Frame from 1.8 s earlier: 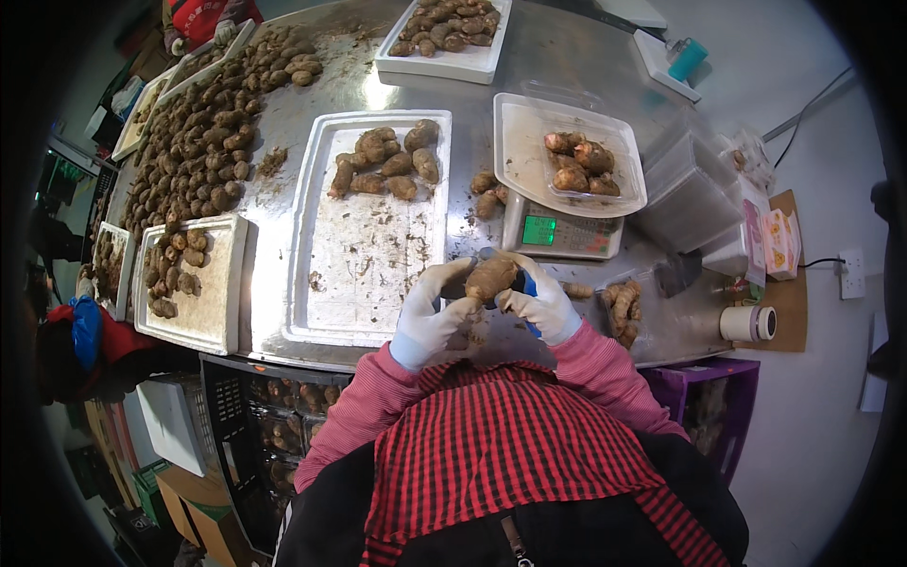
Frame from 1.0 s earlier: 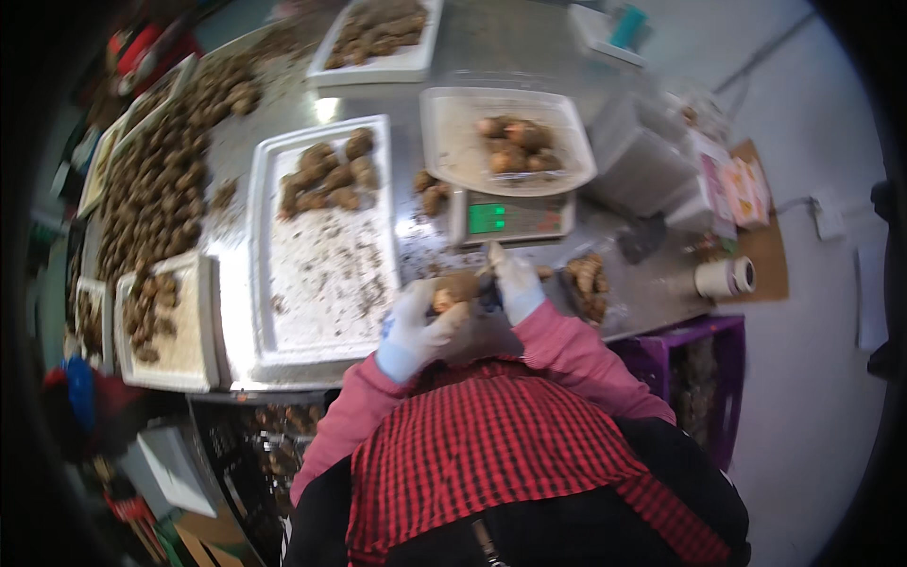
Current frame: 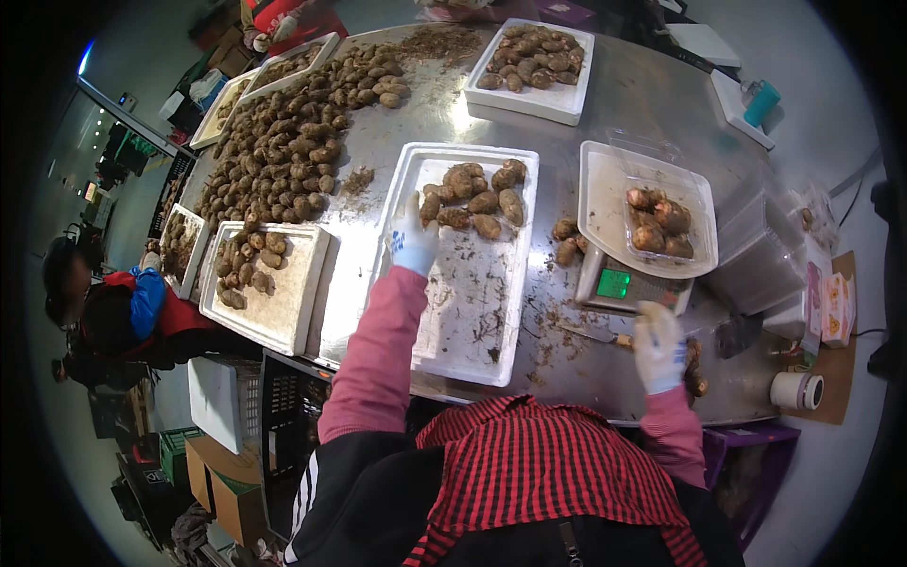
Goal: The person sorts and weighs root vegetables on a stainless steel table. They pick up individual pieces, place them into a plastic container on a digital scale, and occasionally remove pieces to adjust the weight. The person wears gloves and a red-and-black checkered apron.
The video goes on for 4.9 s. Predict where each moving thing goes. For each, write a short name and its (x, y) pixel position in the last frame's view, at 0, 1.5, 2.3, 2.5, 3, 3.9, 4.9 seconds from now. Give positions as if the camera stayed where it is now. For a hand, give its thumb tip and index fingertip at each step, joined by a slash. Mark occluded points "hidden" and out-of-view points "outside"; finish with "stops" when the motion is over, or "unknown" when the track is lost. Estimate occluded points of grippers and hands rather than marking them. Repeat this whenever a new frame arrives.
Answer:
elongated brown taro: (429, 207) (516, 332) (538, 326) (530, 327) (536, 326) stops
left hand: (434, 224)/(420, 196) (493, 336)/(524, 328) (522, 334)/(542, 327) (522, 336)/(531, 321) (530, 338)/(540, 328) (533, 340)/(533, 315) (521, 338)/(547, 313)
right hand: (639, 325)/(644, 307) (555, 280)/(549, 278) (547, 299)/(548, 294) (533, 322)/(527, 298) (550, 292)/(540, 280) (545, 305)/(538, 289) (556, 306)/(541, 284)

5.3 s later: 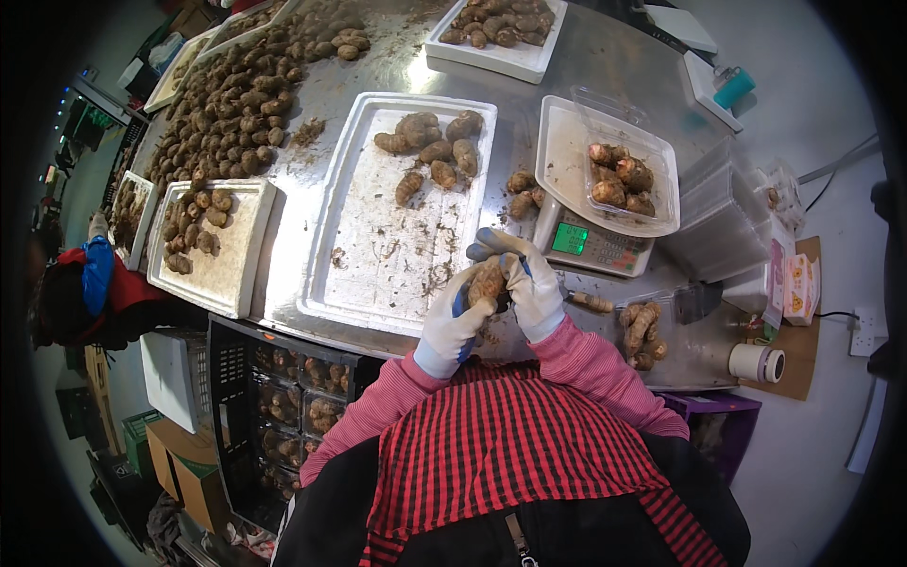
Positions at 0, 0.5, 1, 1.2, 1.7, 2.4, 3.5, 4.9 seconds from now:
elongated brown taro: (486, 283) (462, 284) (445, 291) stops
wooden-handled knife: (575, 298) (575, 298) (566, 302) (537, 291) (503, 294) (511, 284) (517, 273) (506, 285)
left hand: (489, 302)/(484, 266) (470, 295)/(466, 267) (453, 304)/(451, 279) (451, 308)/(445, 278) (456, 306)/(451, 280) stops
right hand: (504, 259)/(492, 233) (551, 277)/(552, 258) (564, 308)/(562, 295) (543, 309)/(539, 294) (528, 311)/(527, 310) (526, 298)/(532, 300) stops

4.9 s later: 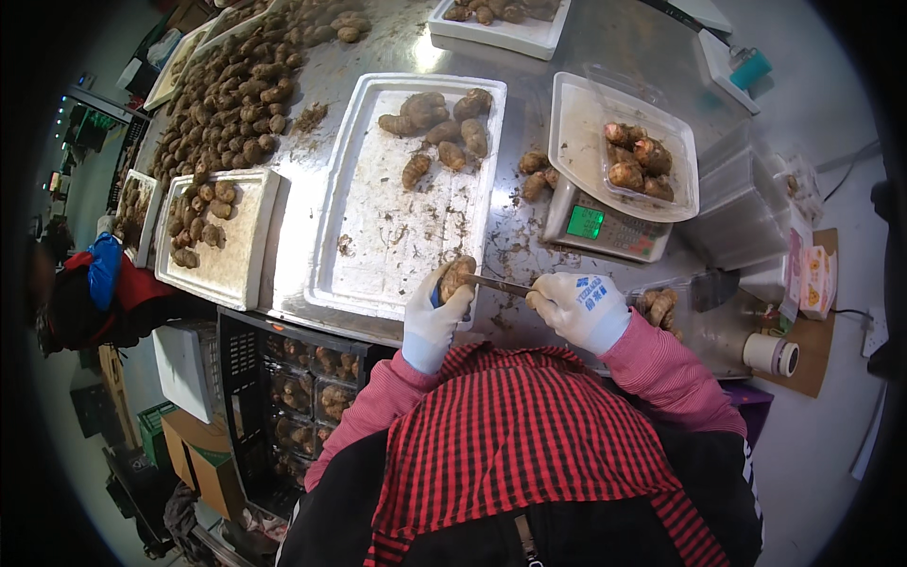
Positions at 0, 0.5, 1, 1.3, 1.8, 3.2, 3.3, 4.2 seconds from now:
elongated brown taro: (456, 279) (463, 275) (467, 275) (461, 278) (458, 281) (484, 286) (473, 290) hidden
wooden-handled knife: (516, 289) (532, 270) (529, 281) (521, 295) (518, 296) (557, 260) stops
left hand: (469, 290)/(463, 268) (470, 289)/(465, 260) (467, 285)/(471, 258) (471, 287)/(465, 261) (468, 291)/(460, 263) (475, 286)/(490, 265) (473, 298)/(486, 273) (373, 205)/(395, 207)
right hand: (536, 291)/(548, 292) (547, 280)/(555, 280) (547, 292)/(551, 293) (540, 304)/(551, 307) (537, 303)/(546, 305) (570, 275)/(571, 258) stops

